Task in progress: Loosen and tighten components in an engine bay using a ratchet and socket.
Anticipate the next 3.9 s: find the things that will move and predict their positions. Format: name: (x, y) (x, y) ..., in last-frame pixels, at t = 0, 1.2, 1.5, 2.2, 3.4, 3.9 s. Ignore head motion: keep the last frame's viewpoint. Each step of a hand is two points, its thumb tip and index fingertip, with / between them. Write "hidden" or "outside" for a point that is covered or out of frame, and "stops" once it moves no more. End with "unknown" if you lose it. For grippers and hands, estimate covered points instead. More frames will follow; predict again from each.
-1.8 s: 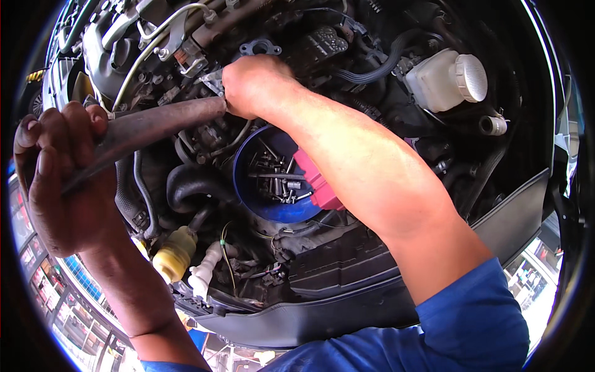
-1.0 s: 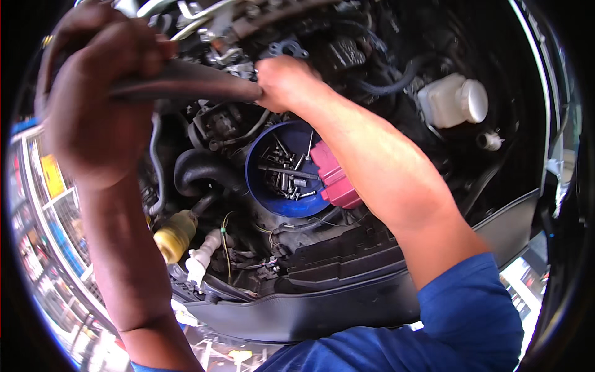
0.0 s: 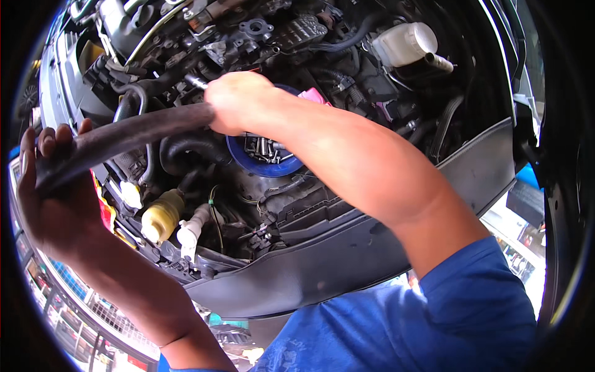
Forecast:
rusty metal pipe: (135, 132) (152, 119) (164, 84) hidden (172, 78) (161, 91)
chrome ratchet with socket: (206, 89) (207, 78) (220, 68) hidden (224, 76) (220, 76)
left hand: (30, 163)/(42, 120) (96, 155)/(93, 139) (110, 102)/(109, 89) outside (140, 65)/(136, 60) (122, 96)/(116, 94)
right hand: (226, 116)/(227, 107) (210, 89)/(213, 75) (205, 90)/(211, 81) (199, 83)/(207, 85) (213, 93)/(218, 86) (212, 91)/(218, 84)

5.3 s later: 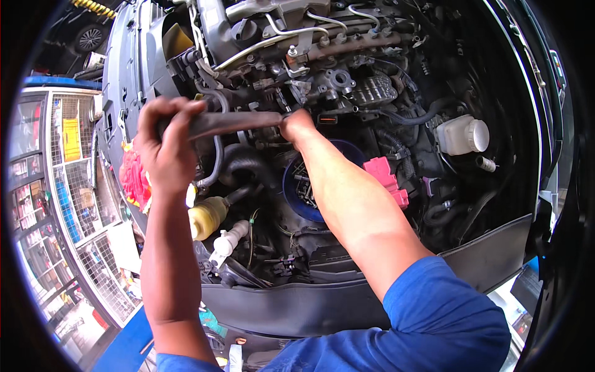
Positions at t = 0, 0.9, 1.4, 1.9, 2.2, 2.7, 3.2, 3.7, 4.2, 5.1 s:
rusty metal pipe: (228, 122) (287, 91) (238, 108) (238, 114) (244, 102) (258, 99) (263, 91) (208, 119) (249, 106) (348, 49)
chrome ratchet with socket: (285, 114) (294, 109) (293, 111) (292, 113) (288, 113) (289, 114) (291, 113) (281, 119) (369, 120) (398, 105)
left hand: (185, 112)/(181, 101) (294, 39)/(280, 29) (244, 54)/(238, 46) (202, 101)/(194, 76) (225, 70)/(220, 30) (222, 54)/(235, 31) (250, 38)/(252, 28) (111, 111)/(125, 77) (357, 122)/(346, 106) (393, 102)/(395, 95)
right hand: (276, 122)/(282, 118) (273, 120)/(276, 126) (284, 113)/(294, 115) (280, 120)/(287, 116) (278, 126)/(285, 124) (275, 122)/(282, 122) (274, 119)/(283, 116) (286, 130)/(292, 123) (372, 133)/(384, 118) (385, 112)/(393, 90)

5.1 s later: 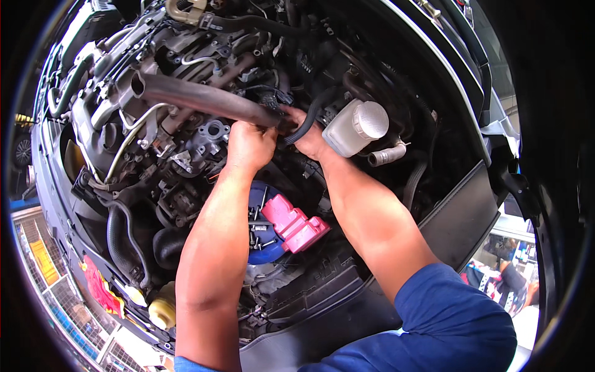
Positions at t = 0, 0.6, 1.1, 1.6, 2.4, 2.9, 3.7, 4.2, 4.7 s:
rusty metal pipe: (206, 99) (194, 113) (177, 271) (212, 275) (231, 280) (233, 279) (237, 279) stops
chrome ratchet with socket: (284, 123) (276, 114) (295, 93) (293, 86) (297, 83) (305, 79) (303, 81) (306, 80) (308, 79)
left hand: (273, 126)/(273, 118) (219, 95)/(207, 80) (199, 267)/(173, 244) (238, 262)/(218, 252) (252, 259)/(236, 252) (251, 261)/(236, 251) (254, 260)/(236, 247) (252, 259)/(235, 246) (249, 258)/(234, 247)
right hand: (278, 134)/(278, 107) (272, 114)/(271, 105) (283, 97)/(283, 95) (273, 92)/(272, 95) (275, 87)/(277, 90) (281, 83)/(279, 92) (279, 88)/(289, 81) stops

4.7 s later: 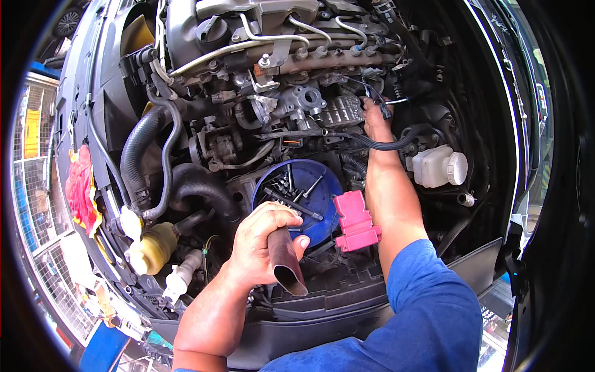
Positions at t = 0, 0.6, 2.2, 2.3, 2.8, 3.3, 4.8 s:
rusty metal pipe: (284, 253) (296, 254) (281, 254) (281, 252) (281, 253) hidden (283, 254)

